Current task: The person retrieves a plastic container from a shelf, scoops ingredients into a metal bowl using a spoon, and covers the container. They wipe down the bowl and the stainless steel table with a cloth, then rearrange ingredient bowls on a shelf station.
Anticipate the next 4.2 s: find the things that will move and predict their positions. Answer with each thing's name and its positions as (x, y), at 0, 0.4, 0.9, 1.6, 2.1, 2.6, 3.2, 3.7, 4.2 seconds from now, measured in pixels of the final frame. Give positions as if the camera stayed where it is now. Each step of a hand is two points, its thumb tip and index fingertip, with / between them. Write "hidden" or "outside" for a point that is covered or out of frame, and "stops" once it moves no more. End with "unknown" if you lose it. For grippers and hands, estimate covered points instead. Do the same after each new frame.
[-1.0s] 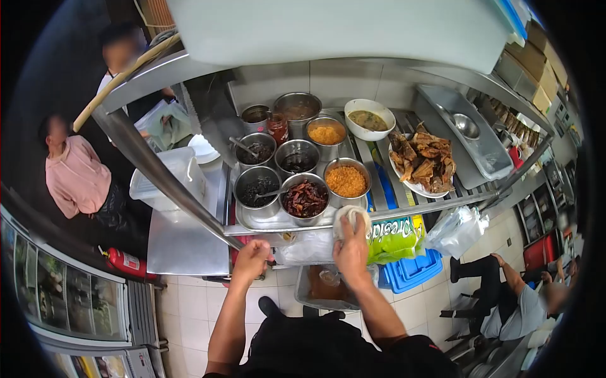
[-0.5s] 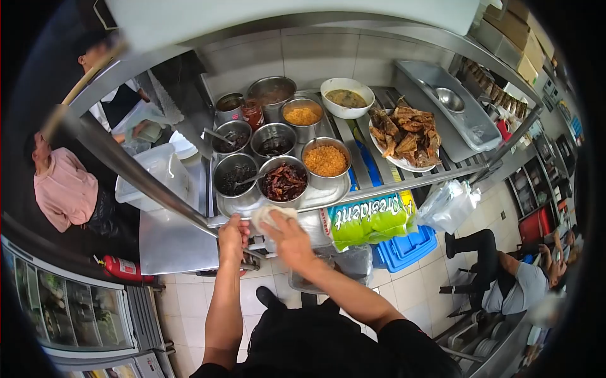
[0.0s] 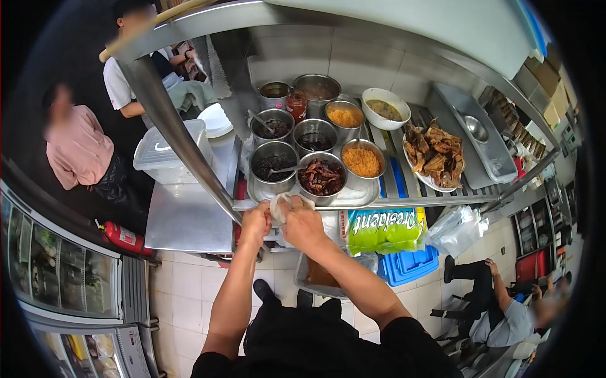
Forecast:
beige cleaning cloth: (285, 205) (272, 212) (365, 213) (292, 230) (208, 252) (193, 212) (177, 232) hidden hidden
left hand: (267, 198)/(272, 210) (264, 196)/(268, 210) (263, 197)/(267, 212) (271, 285)/(268, 287) (214, 325)/(218, 328) (159, 315)/(163, 317) (135, 205)/(141, 206) unknown
right hand: (291, 223)/(286, 199) (282, 221)/(274, 199) (376, 230)/(366, 211) (299, 240)/(302, 223) (223, 253)/(209, 239) (190, 202)/(199, 192) (174, 241)/(169, 228) unknown

